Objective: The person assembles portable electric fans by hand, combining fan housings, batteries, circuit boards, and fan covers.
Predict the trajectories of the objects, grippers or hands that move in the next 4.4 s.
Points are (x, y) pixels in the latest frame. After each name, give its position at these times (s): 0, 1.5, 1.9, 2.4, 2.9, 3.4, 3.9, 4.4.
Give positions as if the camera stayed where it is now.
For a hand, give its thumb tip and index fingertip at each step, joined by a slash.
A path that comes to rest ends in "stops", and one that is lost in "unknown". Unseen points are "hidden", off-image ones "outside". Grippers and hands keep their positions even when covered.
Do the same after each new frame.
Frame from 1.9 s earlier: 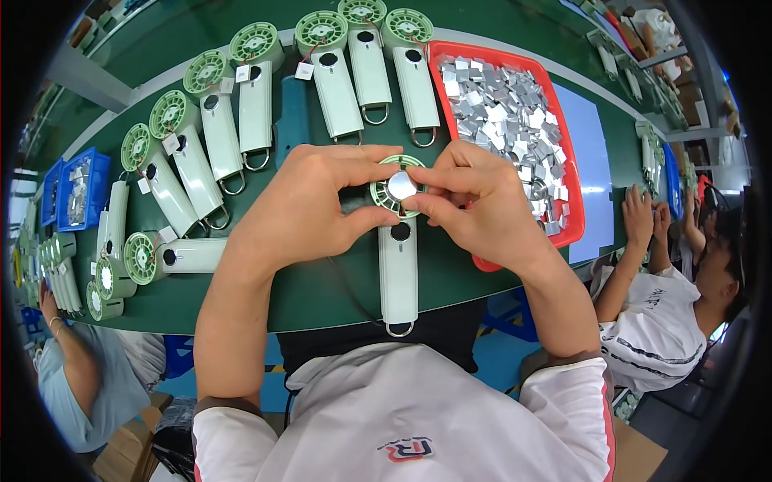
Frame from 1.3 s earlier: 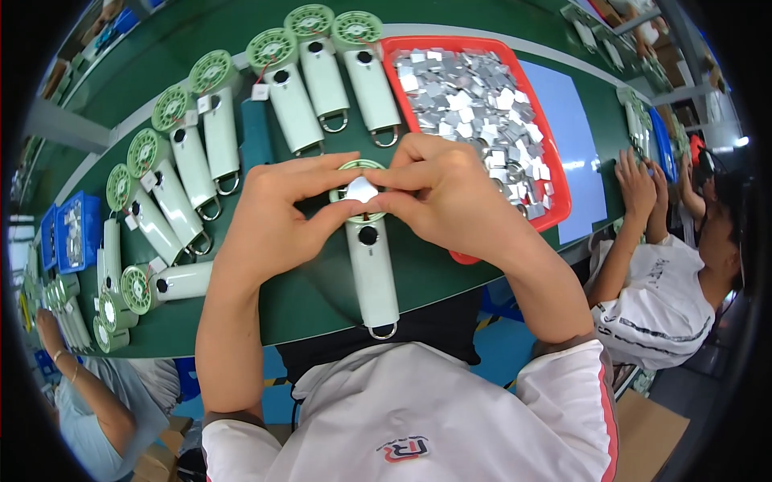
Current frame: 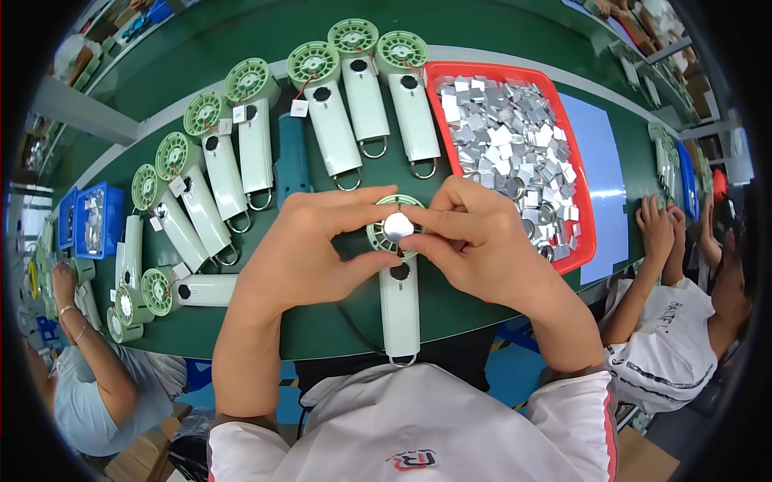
left hand: (382, 265)/(396, 207) (381, 244)/(394, 207) (370, 237)/(387, 202) (371, 238)/(387, 204) (376, 233)/(387, 201) (380, 230)/(384, 202) stops
right hand: (412, 244)/(398, 212) (416, 234)/(399, 210) (414, 223)/(396, 207) (404, 230)/(389, 210) (403, 227)/(390, 213) (405, 227)/(395, 209) (406, 226)/(396, 210) (417, 231)/(408, 206)

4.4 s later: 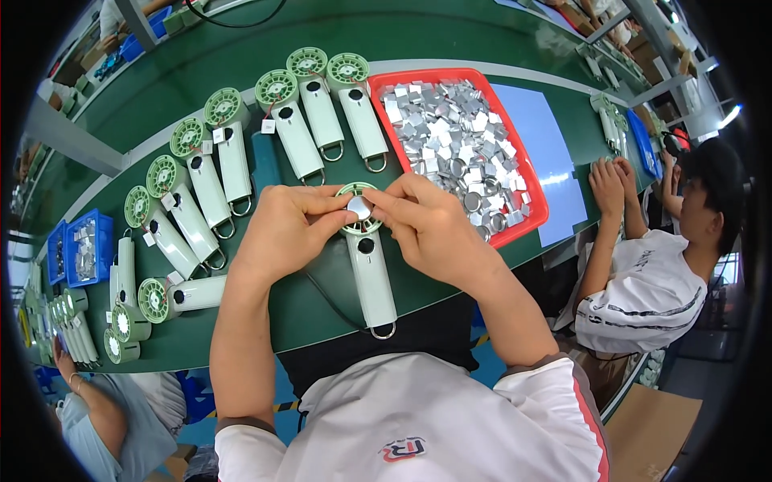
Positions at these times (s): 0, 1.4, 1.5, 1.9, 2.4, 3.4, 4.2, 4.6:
mint green handheld fan: (368, 259) (359, 225) (359, 230) (365, 242) (366, 253) (366, 249) (362, 247) (363, 242)
round silver metal cap: (358, 208) (349, 179) (348, 178) (353, 182) (352, 198) (359, 210) stops
left hand: (346, 217)/(348, 199) (348, 245)/(350, 215) (345, 243)/(348, 213) (344, 230)/(347, 204) (347, 222)/(350, 199) (342, 216)/(347, 191) (318, 221)/(356, 197) (314, 218)/(357, 196)
right hand: (376, 214)/(365, 194) (383, 237)/(372, 210) (382, 233)/(370, 206) (380, 215)/(367, 199) (382, 209)/(360, 200) (355, 294)/(387, 245) (352, 293)/(381, 247) (353, 287)/(382, 245)

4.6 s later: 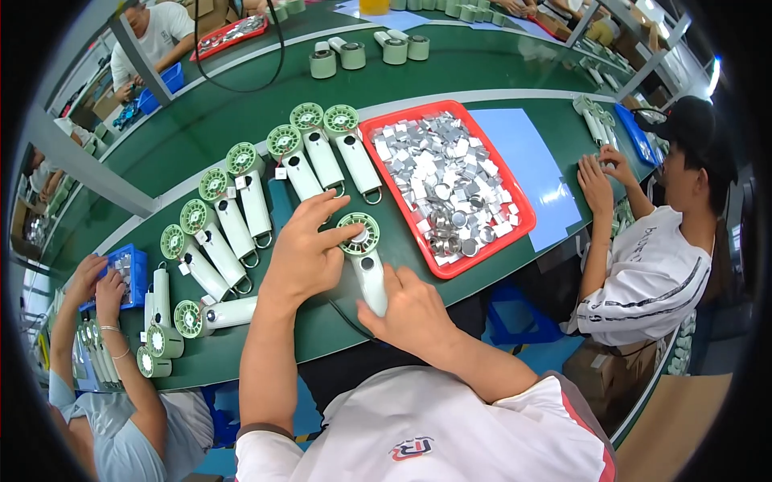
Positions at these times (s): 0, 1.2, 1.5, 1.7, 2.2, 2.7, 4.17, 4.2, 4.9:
mint green handheld fan: (367, 264) (336, 81) (309, 67) (301, 70) (304, 73) (349, 58) stops
round silver metal cap: (358, 234) (329, 59) (304, 49) (298, 54) (299, 56) (344, 39) stops
left hand: (325, 247)/(358, 227) (307, 236)/(323, 217) (326, 256)/(339, 233) (331, 266)/(342, 239) (337, 272)/(348, 246) (336, 299)/(354, 283) (308, 430)/(310, 428) (307, 427)/(308, 424) (297, 405)/(294, 401)
right hand: (363, 305)/(386, 267) (335, 110)/(361, 110) (303, 85)/(322, 78) (296, 86)/(311, 79) (298, 89)/(320, 85) (367, 101)/(383, 75) (459, 366)/(460, 364) (460, 362)/(460, 360) (477, 366)/(472, 362)

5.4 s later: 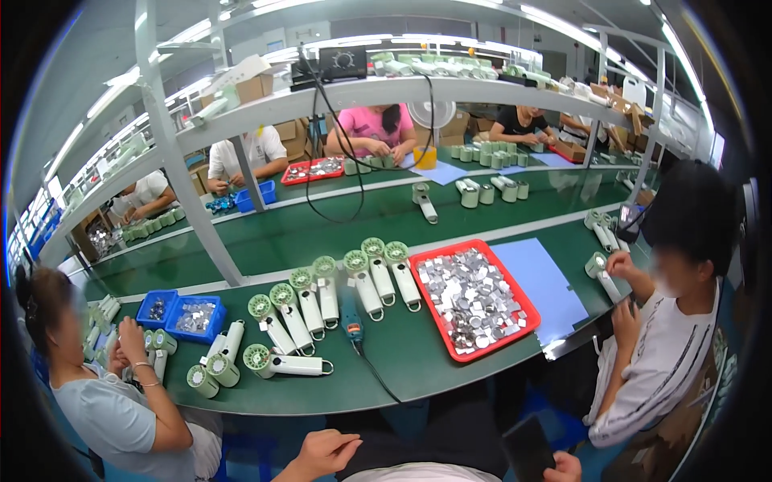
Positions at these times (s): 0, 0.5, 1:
black smartphone: (528, 451) (290, 129) hidden
left hand: (360, 443)/(358, 438) (351, 400)/(350, 399) (359, 413)/(355, 413)
right hand: (528, 478)/(530, 471) (315, 143)/(333, 144) (272, 81)/(274, 81)

